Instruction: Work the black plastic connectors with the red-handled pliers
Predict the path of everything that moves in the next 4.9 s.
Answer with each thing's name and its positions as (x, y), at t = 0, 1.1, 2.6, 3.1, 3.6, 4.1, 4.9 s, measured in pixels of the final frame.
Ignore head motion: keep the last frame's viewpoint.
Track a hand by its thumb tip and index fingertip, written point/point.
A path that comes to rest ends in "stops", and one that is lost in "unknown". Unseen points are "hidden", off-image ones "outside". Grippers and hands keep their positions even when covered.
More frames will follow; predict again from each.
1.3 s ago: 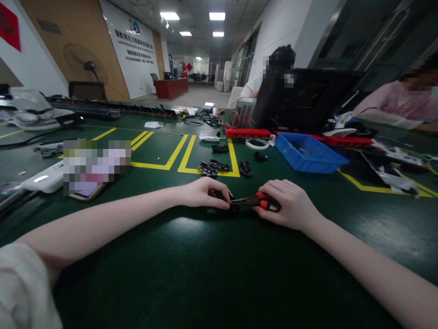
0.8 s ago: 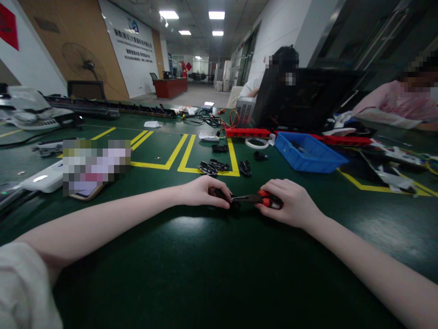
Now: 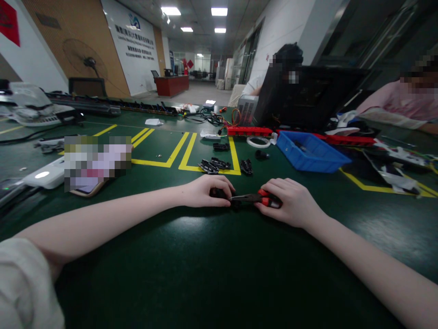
red-handled pliers: (260, 198) (260, 189) stops
small metal pin: hidden (245, 220) hidden (235, 200) (233, 201) hidden hidden
left hand: (229, 204)/(231, 203) (228, 208)/(233, 204) (230, 214)/(229, 207) (230, 214)/(233, 206) (230, 213)/(234, 201) (229, 210)/(239, 203) (229, 207)/(239, 201)
right hand: (258, 203)/(263, 196) (257, 194)/(263, 187) (246, 224)/(246, 229) (238, 202)/(238, 205) (234, 204)/(235, 207) (235, 204)/(235, 207) (234, 200)/(231, 200)

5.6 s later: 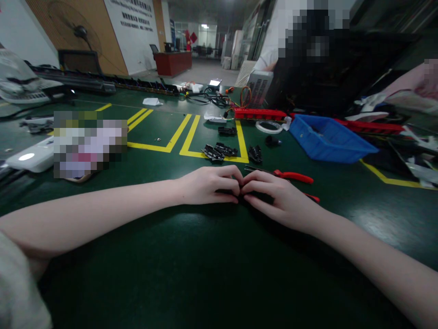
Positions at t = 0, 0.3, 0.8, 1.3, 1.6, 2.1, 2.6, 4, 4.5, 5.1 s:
black plastic connector with white label: (229, 193) (230, 187) (233, 198) (239, 180) (236, 173) (241, 189) (239, 195) (229, 200) (229, 195) (230, 196)
small metal pin: hidden hidden hidden hidden hidden (266, 174) (255, 193) hidden hidden hidden
left hand: (236, 201)/(237, 199) (238, 196)/(247, 192) (237, 184)/(235, 188) (236, 166)/(236, 171) (236, 159)/(233, 166) (240, 197)/(244, 190) (239, 207)/(245, 200) (235, 210)/(243, 205) (234, 205)/(240, 201) (237, 207)/(242, 202)
right hand: (248, 197)/(241, 198) (254, 198)/(243, 201) (250, 204)/(235, 194) (242, 192)/(241, 192) (248, 190)/(243, 192) (271, 175)/(267, 177) (268, 193)/(254, 172) (250, 202)/(230, 178) (245, 199)/(242, 190) (249, 197)/(245, 201)

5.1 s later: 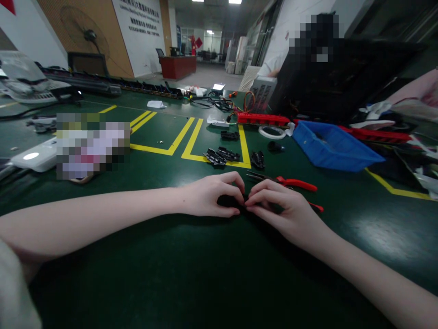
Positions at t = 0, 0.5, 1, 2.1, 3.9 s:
red-handled pliers: (281, 185) (281, 185) (281, 185) (280, 183) (276, 197)
black plastic connector with white label: (231, 202) (234, 201) (232, 201) (239, 198) (234, 189)
left hand: (238, 214)/(243, 209) (238, 213)/(244, 204) (239, 213)/(244, 209) (241, 210)/(248, 204) (241, 201)/(239, 192)
right hand: (251, 205)/(246, 208) (257, 200)/(249, 200) (252, 201)/(249, 207) (277, 192)/(281, 173) (278, 206)/(275, 182)

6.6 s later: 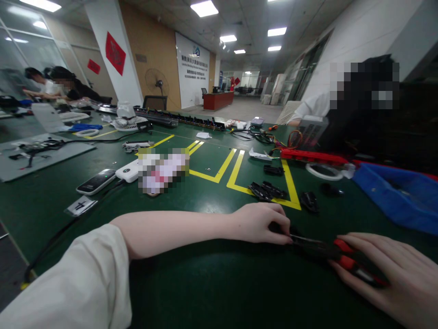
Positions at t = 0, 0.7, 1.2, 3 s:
red-handled pliers: hidden (345, 257) (340, 254) (361, 254)
left hand: (293, 243)/(286, 239) (294, 250)/(291, 239) (291, 240)/(293, 236) (290, 240)/(296, 240)

